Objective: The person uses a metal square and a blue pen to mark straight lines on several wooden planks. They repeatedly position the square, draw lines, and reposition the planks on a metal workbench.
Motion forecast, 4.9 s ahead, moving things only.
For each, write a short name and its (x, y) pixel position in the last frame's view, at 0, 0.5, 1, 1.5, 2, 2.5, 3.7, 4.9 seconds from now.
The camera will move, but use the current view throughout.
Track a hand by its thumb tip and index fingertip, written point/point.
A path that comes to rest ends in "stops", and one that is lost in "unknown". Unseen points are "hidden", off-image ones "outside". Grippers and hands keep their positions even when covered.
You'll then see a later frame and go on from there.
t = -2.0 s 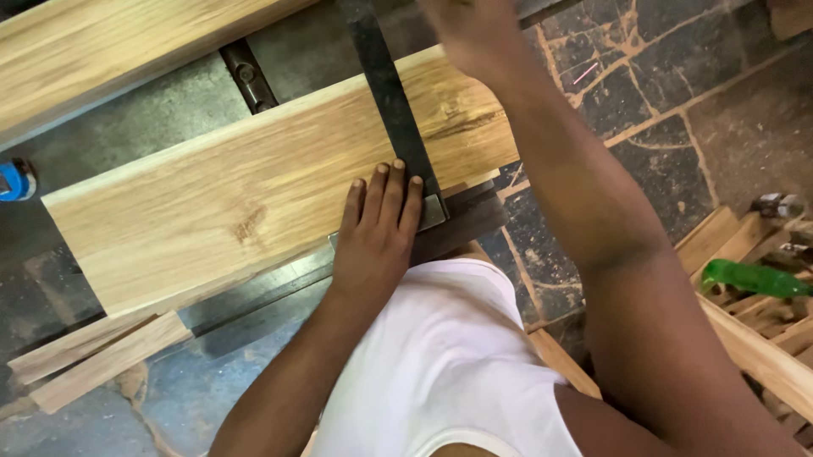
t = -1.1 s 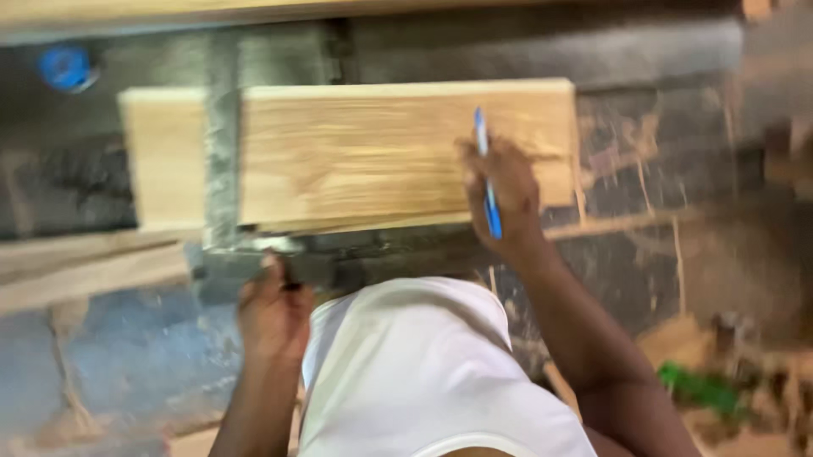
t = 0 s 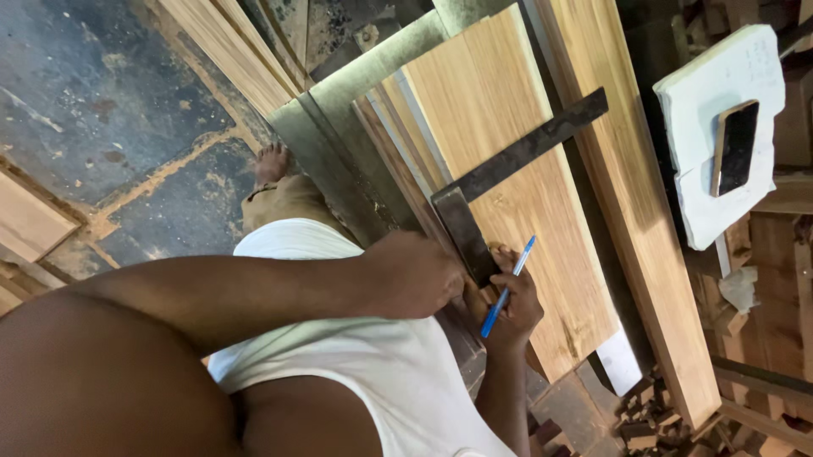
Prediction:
metal try square: (506, 161) (501, 150) (504, 146) (505, 147) (503, 148) (503, 148) (533, 124) (493, 150)
blue pen: (508, 287) (504, 284) (503, 286) (504, 286) (506, 287) (506, 288) (496, 122) (611, 42)
left hand: (442, 291)/(433, 291) (476, 248)/(503, 217) (480, 247)/(506, 215) (484, 248)/(507, 214) (486, 245)/(510, 213) (483, 247)/(505, 217) (482, 247)/(502, 221) (473, 248)/(496, 219)
right hand: (468, 278)/(496, 274) (458, 274)/(493, 277) (461, 276)/(492, 278) (464, 275)/(491, 278) (465, 277)/(490, 277) (466, 277)/(493, 278) (466, 137)/(464, 147) (572, 53)/(578, 65)

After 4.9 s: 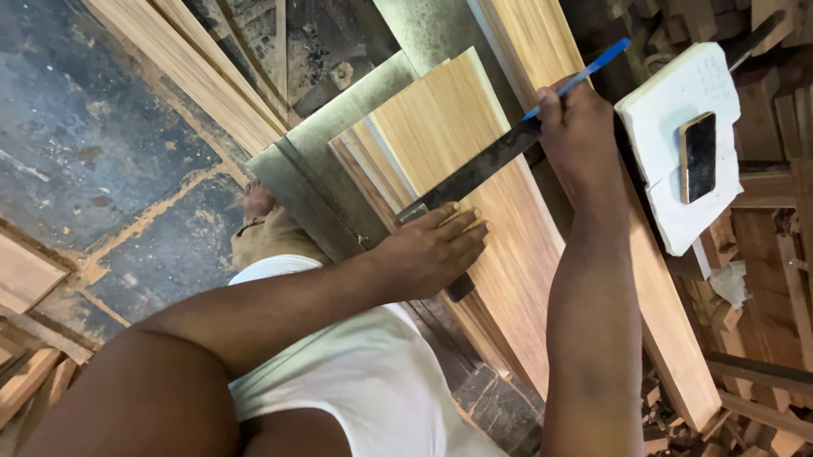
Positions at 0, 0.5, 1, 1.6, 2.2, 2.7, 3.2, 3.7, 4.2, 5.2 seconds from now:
metal try square: (473, 174) (479, 194) (594, 323) (482, 231) (525, 346) (482, 343) (536, 245) (547, 243) (542, 239) (544, 236)
blue pen: (574, 80) (549, 261) (567, 402) (488, 312) (482, 411) (458, 415) (613, 297) (562, 295) stops
wide light wooden plank with knots: (498, 216) (498, 216) (521, 210) (374, 42) (668, 111) (515, 157) (589, 217) (538, 196) (535, 198) (527, 187)
left hand: (455, 266)/(476, 238) (441, 295)/(483, 286) (426, 104)/(443, 51) (332, 14)/outside (596, 129)/(607, 125) (495, 234)/(537, 218) (461, 269)/(496, 270) (496, 265)/(524, 258) (492, 265)/(517, 260) (492, 263)/(517, 259)
right hand: (541, 89)/(547, 99) (523, 233)/(528, 215) (562, 373)/(566, 379) (475, 297)/(491, 284) (482, 377)/(479, 391) (450, 385)/(459, 388) (596, 287)/(614, 292) (557, 279)/(569, 285) (556, 279)/(565, 285) (551, 276)/(562, 281)

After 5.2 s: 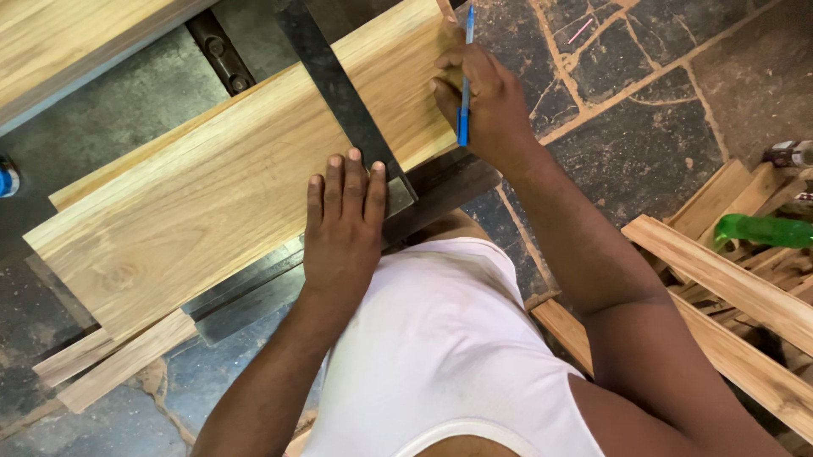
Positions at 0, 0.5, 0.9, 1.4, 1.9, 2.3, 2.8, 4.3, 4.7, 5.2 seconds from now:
blue pen: (466, 76) (469, 140) (432, 148) (483, 142) (477, 154) (475, 165) (460, 191) (470, 195) (421, 121) (405, 66)
right hand: (432, 84)/(445, 64) (436, 118)/(418, 102) (413, 148)/(400, 128) (455, 140)/(446, 130) (451, 148)/(442, 134) (449, 163)/(439, 145) (436, 190)/(427, 169) (448, 191)/(436, 182) (398, 120)/(391, 93) (381, 72)/(373, 67)

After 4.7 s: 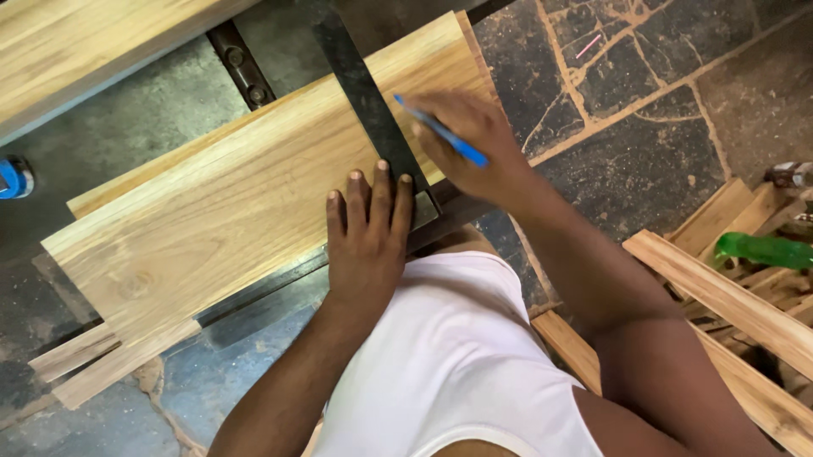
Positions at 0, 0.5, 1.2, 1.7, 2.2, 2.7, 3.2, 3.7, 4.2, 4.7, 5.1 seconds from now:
metal try square: (380, 124) (380, 122) (378, 123) (385, 132) (407, 117) (440, 100) (436, 98) (436, 98) (431, 101) (423, 116) (421, 111)
blue pen: (440, 129) (425, 74) (484, 207) outside (468, 38) (455, 44) (455, 47) (455, 47) (450, 48) (433, 55) (436, 55)
wide light wooden plank with knots: (280, 178) (280, 178) (280, 178) (280, 178) (312, 201) (318, 196) (320, 191) (319, 190) (312, 192) (277, 204) (276, 211)
left hand: (395, 218)/(400, 177) (396, 222)/(402, 178) (398, 223)/(405, 180) (400, 229)/(407, 185) (423, 219)/(431, 175) (452, 202)/(461, 156) (450, 200)/(459, 158) (450, 201)/(458, 159) (448, 202)/(456, 160) (436, 207)/(440, 162) (438, 205)/(443, 161)
right hand: (417, 127)/(411, 101) (401, 79)/(393, 74) (465, 213)/(452, 200) outside (444, 37)/(435, 21) (430, 47)/(427, 22) (430, 45)/(425, 23) (430, 48)/(425, 25) (425, 52)/(423, 24) (408, 63)/(407, 38) (412, 60)/(412, 38)

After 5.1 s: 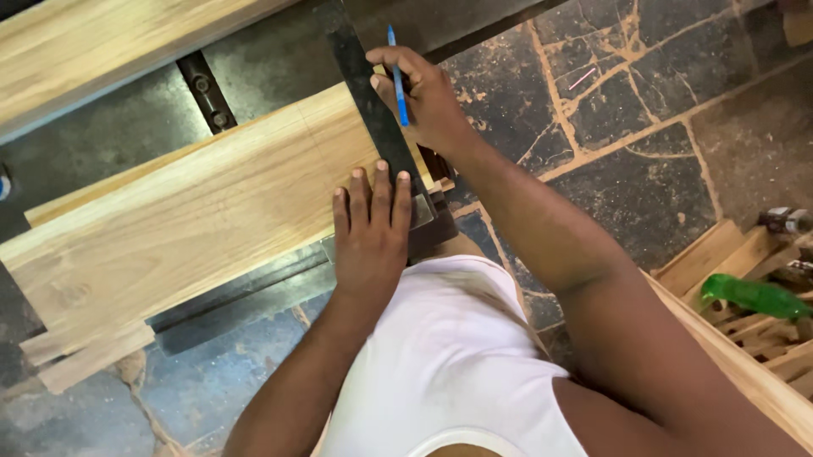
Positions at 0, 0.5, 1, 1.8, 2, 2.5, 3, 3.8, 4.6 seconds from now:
metal try square: (382, 127) (387, 123) (387, 123) (389, 122) (386, 124) (375, 144) (185, 297) (201, 275) (207, 278)
blue pen: (398, 76) (403, 75) (445, 67) (473, 185) (475, 182) (419, 2) (382, 172) (304, 310) (322, 322)
wide light wooden plank with knots: (222, 211) (228, 213) (210, 224) (210, 224) (210, 224) (210, 224) (114, 304) outside outside
left hand: (397, 217)/(401, 175) (406, 212)/(407, 172) (404, 215)/(408, 173) (408, 218)/(409, 173) (406, 217)/(408, 173) (385, 235)/(387, 189) (216, 349)/(222, 336) (274, 310)/(286, 314) (278, 319)/(255, 289)
right hand: (375, 80)/(375, 59) (378, 77)/(375, 58) (420, 55)/(405, 47) (440, 178)/(431, 168) (450, 188)/(454, 190) outside/(383, 7) (360, 177)/(348, 164) (309, 324)/(289, 317) (323, 334)/(312, 327)

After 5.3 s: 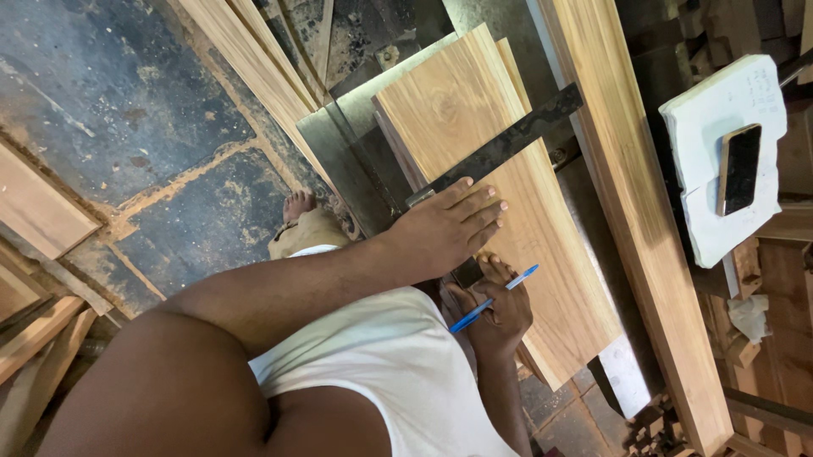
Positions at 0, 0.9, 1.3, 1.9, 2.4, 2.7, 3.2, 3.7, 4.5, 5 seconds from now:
metal try square: (486, 157) (507, 129) (513, 124) (471, 168) (492, 160) (487, 162) (481, 154) (477, 152) (512, 134) (527, 122)
blue pen: (494, 298) (467, 142) (474, 133) (519, 118) (515, 299) (483, 312) (487, 311) (485, 309) (500, 142) (481, 138)
left hand: (469, 248)/(495, 219) (463, 246)/(473, 230) (462, 245)/(479, 224) (465, 246)/(489, 221) (471, 251)/(491, 228) (467, 253)/(494, 225) (466, 249)/(493, 225) (464, 250)/(494, 223) (469, 251)/(489, 232) (470, 250)/(493, 232)
right hand: (450, 284)/(480, 287) (443, 161)/(446, 165) (443, 156)/(445, 163) (473, 128)/(482, 135) (495, 266)/(503, 258) (453, 289)/(477, 283) (452, 286)/(480, 283) (450, 284)/(477, 282) (466, 157)/(465, 161) (446, 156)/(454, 161)

